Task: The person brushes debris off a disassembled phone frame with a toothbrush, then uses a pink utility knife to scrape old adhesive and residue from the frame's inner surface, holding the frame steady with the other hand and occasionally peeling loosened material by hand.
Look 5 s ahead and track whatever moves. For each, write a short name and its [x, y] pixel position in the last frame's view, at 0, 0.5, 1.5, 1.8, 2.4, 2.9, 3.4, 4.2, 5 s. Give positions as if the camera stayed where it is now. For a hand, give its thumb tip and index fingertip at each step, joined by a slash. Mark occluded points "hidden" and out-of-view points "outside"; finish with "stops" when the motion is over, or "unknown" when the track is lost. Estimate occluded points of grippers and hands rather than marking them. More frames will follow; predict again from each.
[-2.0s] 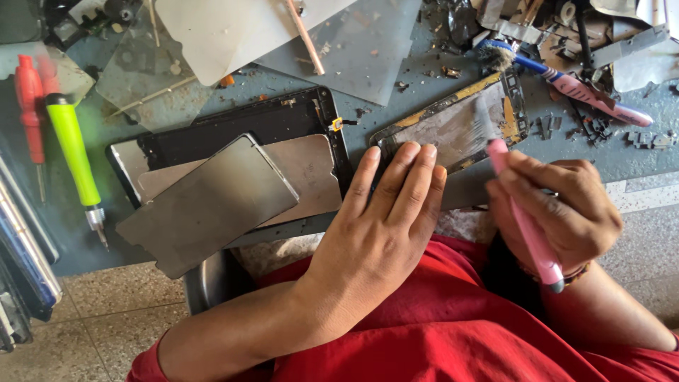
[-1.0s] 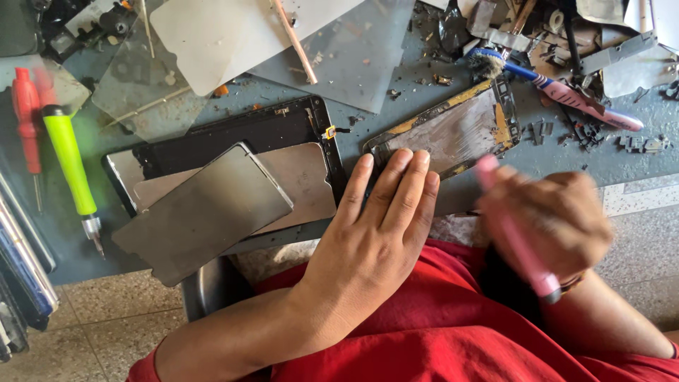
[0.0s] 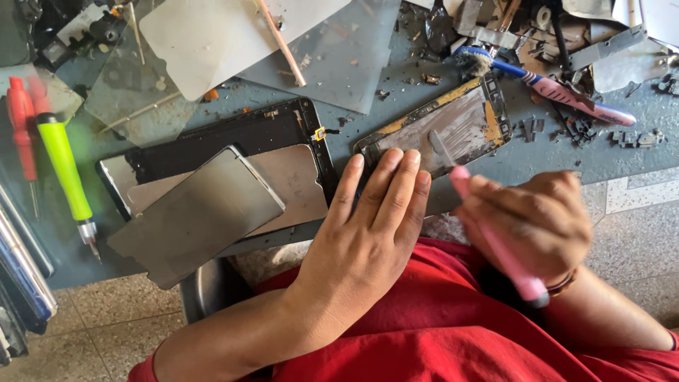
pink utility knife: [489, 229] [486, 228] [483, 239] [501, 235] [516, 223] [520, 220] [511, 215] [518, 203] [520, 198]
right hand: [471, 192]/[480, 194] [476, 184]/[476, 188] [482, 171]/[470, 198] [469, 194]/[478, 194] [478, 198]/[479, 220] [482, 178]/[477, 198] [477, 169]/[472, 186] [487, 176]/[490, 176] [487, 172]/[497, 166]

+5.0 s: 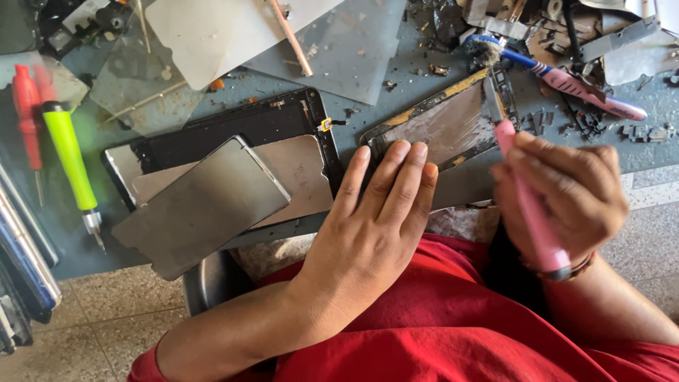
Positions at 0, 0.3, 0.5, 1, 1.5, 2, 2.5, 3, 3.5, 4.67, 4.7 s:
pink utility knife: [526, 194] [520, 208] [532, 198] [532, 194] [529, 215] [534, 214] [521, 226] [522, 232] [515, 237] [523, 234] [511, 243]
right hand: [492, 168]/[503, 162] [489, 175]/[502, 171] [495, 165]/[498, 171] [500, 156]/[496, 164] [499, 167]/[500, 187] [496, 167]/[500, 184] [494, 187]/[500, 204] [492, 196]/[500, 217] [489, 198]/[490, 217] [505, 187]/[496, 224] [503, 191]/[499, 221]

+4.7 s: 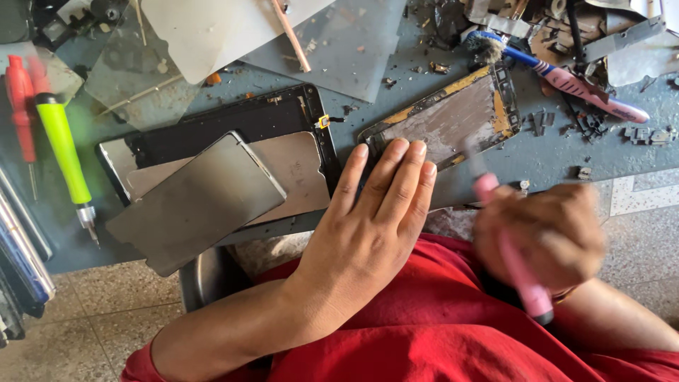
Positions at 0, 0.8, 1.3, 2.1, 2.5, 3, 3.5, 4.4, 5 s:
pink utility knife: [509, 244] [505, 254] [517, 255] [509, 254] [526, 235] [512, 237] [511, 234] [482, 245] [494, 235]
left hand: [409, 211]/[424, 160] [411, 213]/[425, 162] [409, 213]/[423, 162] [410, 211]/[423, 161] [407, 211]/[420, 161] [408, 211]/[417, 162] [410, 210]/[418, 161] [408, 216]/[406, 176] [407, 213]/[406, 175]
right hand: [502, 192]/[497, 222] [489, 196]/[492, 224] [492, 201]/[500, 208] [492, 197]/[505, 218] [493, 186]/[501, 209] [477, 187]/[484, 231] [475, 179]/[480, 226] [457, 184]/[473, 224] [453, 186]/[470, 220]

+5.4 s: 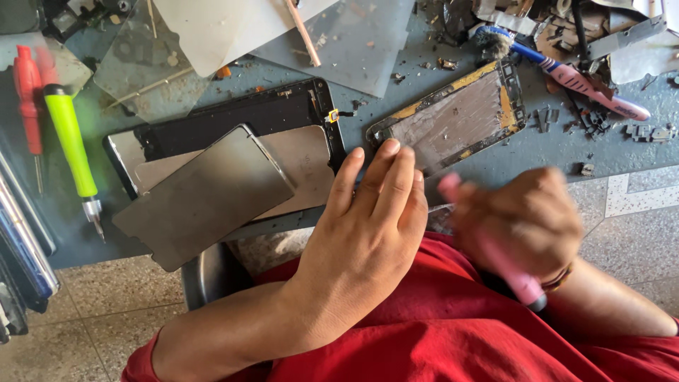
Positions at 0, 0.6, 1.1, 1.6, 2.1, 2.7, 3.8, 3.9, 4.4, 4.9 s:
pink utility knife: [485, 237] [486, 232] [481, 231] [475, 230] [484, 224] [471, 231] [477, 229] [500, 215] [480, 229] [506, 213]
right hand: [468, 187]/[477, 216] [448, 193]/[460, 198] [449, 195]/[464, 200] [443, 201]/[451, 190] [453, 194]/[463, 187] [434, 185]/[452, 190] [451, 176]/[468, 195] [455, 172]/[472, 183] [462, 178]/[467, 193] [472, 178]/[483, 183]

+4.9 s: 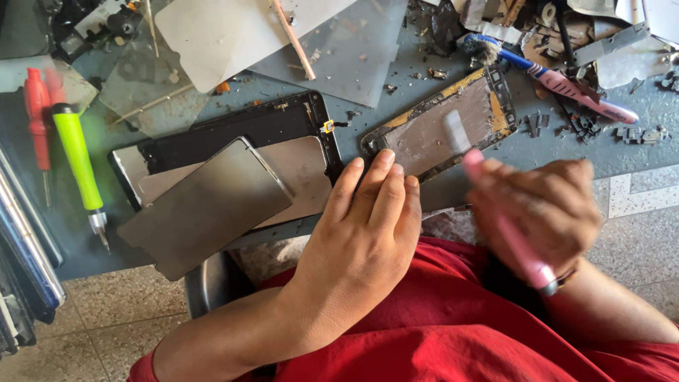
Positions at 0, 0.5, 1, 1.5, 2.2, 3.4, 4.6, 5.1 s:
pink utility knife: [504, 216] [518, 211] [486, 242] [515, 218] [474, 235] [499, 214] [512, 220] [525, 228]
left hand: [403, 212]/[404, 178] [404, 211]/[404, 180] [405, 212]/[405, 180] [404, 211]/[406, 177] [407, 208]/[408, 177] [416, 213]/[422, 171] [403, 210]/[392, 162] [423, 225]/[444, 186]
right hand: [469, 183]/[480, 187] [473, 172]/[482, 190] [466, 194]/[478, 217] [473, 177]/[484, 174] [449, 200]/[459, 198] [460, 197]/[477, 181] [465, 202]/[487, 185] [482, 208]/[505, 190]

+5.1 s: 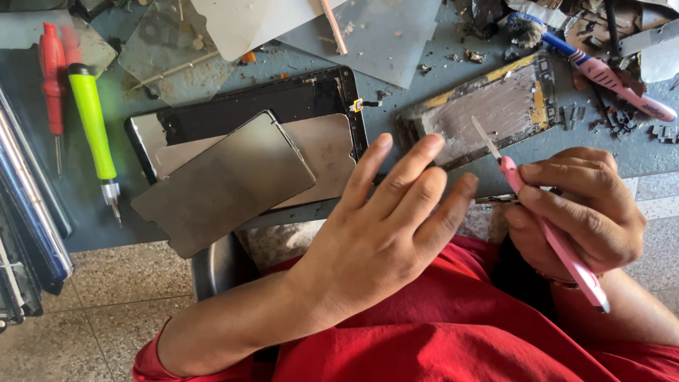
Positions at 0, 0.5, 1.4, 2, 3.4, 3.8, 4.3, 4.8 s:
pink utility knife: [544, 225] [615, 214] [490, 103] [483, 81] [491, 193] [658, 115] [634, 192] [654, 140]
phone frame with adhesive residue: [480, 112] [480, 116] [482, 110] [483, 110] [482, 116] [483, 118] [490, 122] [495, 120]
left hand: [439, 216]/[465, 177] [425, 213]/[415, 178] [418, 213]/[415, 170] [415, 215]/[414, 174] [418, 208]/[440, 154] [416, 201]/[431, 157] [419, 213]/[417, 162] [418, 212]/[415, 168]
right hand: [500, 203]/[526, 185] [565, 207]/[598, 177] [444, 156]/[452, 106] [438, 154]/[447, 113] [486, 196]/[494, 140] [598, 128]/[599, 96] [673, 180]/[632, 172] [590, 133]/[609, 141]

